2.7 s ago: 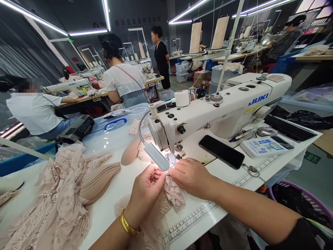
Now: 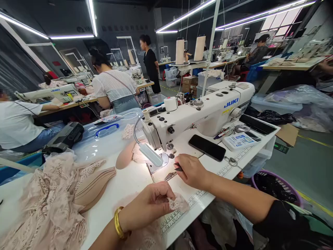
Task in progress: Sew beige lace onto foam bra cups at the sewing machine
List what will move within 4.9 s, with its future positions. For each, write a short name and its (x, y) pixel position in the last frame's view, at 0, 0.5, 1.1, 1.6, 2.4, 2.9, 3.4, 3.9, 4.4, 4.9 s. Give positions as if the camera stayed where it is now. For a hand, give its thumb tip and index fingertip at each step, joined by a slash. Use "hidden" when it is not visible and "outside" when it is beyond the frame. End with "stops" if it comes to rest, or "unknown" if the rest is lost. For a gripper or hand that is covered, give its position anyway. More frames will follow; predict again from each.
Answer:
beige lace piece: (168, 210) (163, 195) (162, 192) (163, 191) (157, 197) (160, 194) (161, 194) (160, 197) (163, 196) (164, 198)
small black thread snips: (178, 167) (181, 166) (180, 171) (177, 164) (175, 163) (174, 163) (173, 164) (182, 172) (179, 168) (183, 179)
left hand: (177, 205)/(174, 205) (159, 175)/(154, 186) (160, 172)/(161, 177) (162, 173)/(162, 180) (154, 166)/(153, 177) unknown
right hand: (177, 170)/(176, 170) (170, 178)/(176, 177) (173, 170)/(171, 170) (168, 167)/(172, 171) (181, 165)/(179, 167) (164, 171)/(168, 171) (163, 172)/(166, 171) (172, 174)/(168, 174) (167, 171)/(171, 176) (176, 174)/(177, 178)

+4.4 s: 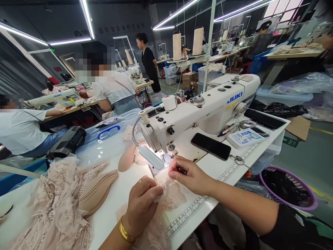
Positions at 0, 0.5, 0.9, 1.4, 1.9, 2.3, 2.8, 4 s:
beige lace piece: (165, 200) (167, 202) (167, 201) (168, 199) (168, 204) (164, 198) (160, 196) (163, 193)
small black thread snips: (182, 170) (186, 181) (189, 169) (189, 173) (183, 172) (179, 172) (179, 169) (179, 163)
left hand: (157, 186)/(163, 193) (160, 187)/(165, 197) (158, 184)/(161, 193) (162, 187)/(168, 185) (171, 189)/(169, 195) (164, 178)/(165, 182) (152, 168)/(152, 180) (160, 172)/(157, 175)
right hand: (168, 174)/(174, 178) (178, 176)/(180, 180) (178, 174)/(173, 172) (178, 183)/(179, 184) (178, 183)/(183, 186) (168, 188)/(169, 175) (168, 181)/(173, 176) (169, 166)/(171, 168)

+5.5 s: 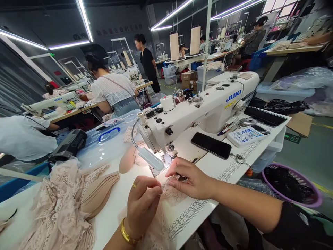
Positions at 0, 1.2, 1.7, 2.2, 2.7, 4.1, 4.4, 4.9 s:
beige lace piece: (165, 200) (169, 194) (167, 197) (161, 197) (159, 197) (163, 197) (162, 198) (165, 195)
small black thread snips: (181, 178) (188, 165) (179, 185) (176, 197) (172, 196) (177, 173) (175, 181) (177, 162)
left hand: (156, 185)/(162, 192) (155, 183)/(160, 190) (156, 183)/(162, 190) (150, 179)/(157, 177) (158, 174)/(155, 168) (163, 176)/(159, 172) (163, 177)/(158, 172) (159, 173)/(163, 180)
right hand: (171, 182)/(167, 178) (175, 169)/(181, 172) (173, 180)/(168, 179) (173, 180)/(171, 188) (170, 182)/(164, 185) (167, 175)/(167, 177) (166, 185)/(166, 177) (167, 167)/(172, 171)

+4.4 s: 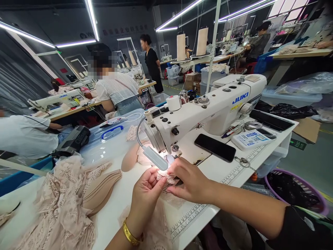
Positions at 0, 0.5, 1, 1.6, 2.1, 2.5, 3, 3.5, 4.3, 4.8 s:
beige lace piece: (165, 199) (169, 195) (171, 192) (171, 191) (171, 192) (172, 192) (171, 192) (170, 192) (166, 193) (167, 193)
small black thread snips: (178, 182) (181, 163) (182, 163) (182, 162) (183, 163) (183, 163) (183, 164) (184, 163) (186, 161) (184, 163)
left hand: (166, 177)/(161, 171) (162, 173)/(166, 180) (165, 173)/(165, 182) (164, 172)/(163, 183) (171, 175)/(171, 174) (171, 174)/(172, 179) (170, 173)/(174, 173) (164, 172)/(162, 182) (157, 170)/(155, 180) (160, 170)/(159, 182)
right hand: (169, 185)/(169, 177) (171, 167)/(176, 172) (172, 167)/(177, 172) (172, 169)/(177, 172) (171, 167)/(176, 171) (170, 167)/(178, 172) (171, 167)/(176, 172) (172, 165)/(177, 170) (174, 163)/(180, 169) (170, 171)/(174, 168)

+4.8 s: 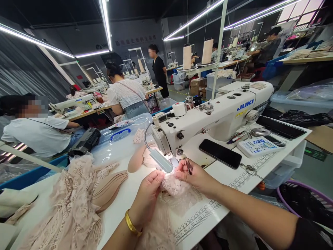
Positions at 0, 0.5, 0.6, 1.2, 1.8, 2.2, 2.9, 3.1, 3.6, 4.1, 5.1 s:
left hand: (165, 172)/(164, 184) (163, 170)/(162, 182) (162, 170)/(162, 181) (166, 175)/(163, 183) (165, 174)/(163, 182) (164, 172)/(162, 181) (161, 165)/(162, 170) (160, 169)/(161, 178) (172, 177)/(172, 176) (172, 177)/(174, 174) (170, 172)/(175, 167)
right hand: (175, 173)/(179, 171) (176, 174)/(182, 171) (176, 174)/(182, 171) (177, 173)/(183, 171) (177, 175)/(181, 173) (178, 178)/(178, 177) (187, 179)/(181, 182) (188, 176)/(179, 180) (188, 171)/(178, 172) (188, 172)/(179, 176) (187, 171)/(177, 169)

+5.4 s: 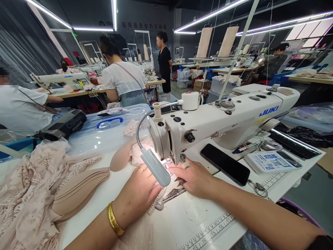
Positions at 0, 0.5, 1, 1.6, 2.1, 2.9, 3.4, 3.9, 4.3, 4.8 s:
beige lace piece: (155, 206) (152, 216) (152, 217) (152, 216) (152, 215) (151, 218) (151, 217) (151, 216) stops
left hand: (162, 181)/(165, 179) (162, 187)/(165, 190) (162, 187)/(169, 188) (160, 187)/(170, 186) (161, 187)/(170, 186) (162, 188)/(171, 185) (163, 188)/(172, 184) (163, 187)/(170, 184) (163, 185)/(167, 185) (163, 182)/(167, 185)
right hand: (182, 179)/(170, 176) (187, 182)/(172, 183) (187, 181)/(172, 182) (189, 181)/(175, 183) (189, 182)/(175, 184) (186, 181)/(174, 181) (188, 182)/(174, 183) (188, 182)/(173, 181) (187, 179)/(175, 179) (187, 180)/(176, 179)

